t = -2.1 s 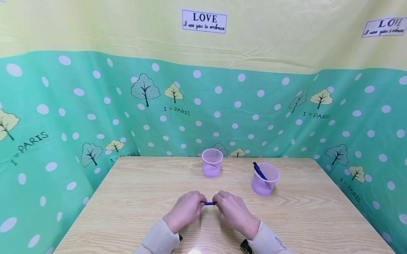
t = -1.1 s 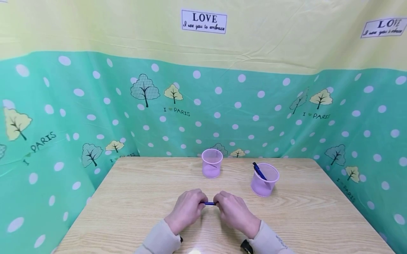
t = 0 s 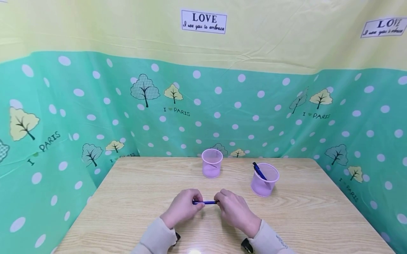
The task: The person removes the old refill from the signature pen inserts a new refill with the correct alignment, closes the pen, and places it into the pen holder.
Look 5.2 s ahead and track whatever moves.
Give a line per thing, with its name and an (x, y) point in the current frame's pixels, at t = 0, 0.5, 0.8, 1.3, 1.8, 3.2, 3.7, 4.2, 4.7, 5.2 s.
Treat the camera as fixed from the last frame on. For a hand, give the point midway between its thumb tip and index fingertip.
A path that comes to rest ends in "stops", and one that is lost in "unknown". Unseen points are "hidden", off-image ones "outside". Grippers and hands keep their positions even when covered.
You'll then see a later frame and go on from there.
blue and black pen: (210, 202) (209, 202) (208, 200) (207, 195) (208, 195) (208, 190) (210, 187) (212, 184) (215, 182) (217, 181)
left hand: (201, 206) (198, 204) (197, 200) (197, 193) (197, 191) (197, 186) (198, 184) (201, 181) (203, 178) (206, 176)
right hand: (215, 204) (214, 204) (214, 203) (214, 203) (214, 202) (230, 193) (242, 190) (251, 187) (257, 185) (263, 182)

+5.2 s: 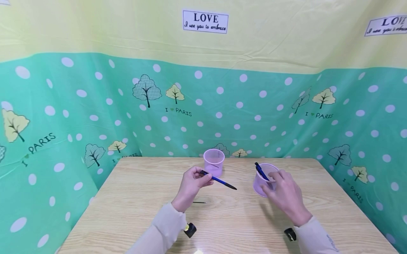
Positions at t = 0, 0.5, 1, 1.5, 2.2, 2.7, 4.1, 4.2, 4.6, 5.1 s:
blue and black pen: (219, 181) (220, 180) (221, 181) (221, 181) (222, 181) (223, 181) (229, 178) (230, 178) (233, 174) (236, 170)
left hand: (208, 176) (209, 176) (209, 176) (211, 177) (212, 177) (212, 176) (219, 173) (220, 173) (222, 169) (225, 165)
right hand: (265, 183) (268, 178) stops

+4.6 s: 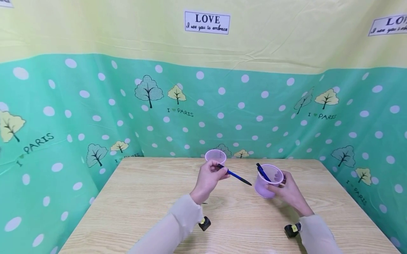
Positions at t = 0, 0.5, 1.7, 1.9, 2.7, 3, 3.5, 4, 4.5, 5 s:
blue and black pen: (234, 175) (237, 171) (250, 168) (251, 169) (254, 170) (256, 171) (260, 173) (263, 174) stops
left hand: (223, 170) (226, 166) (239, 162) (239, 162) (242, 163) (246, 164) (250, 165) (255, 168) (256, 168) (258, 169)

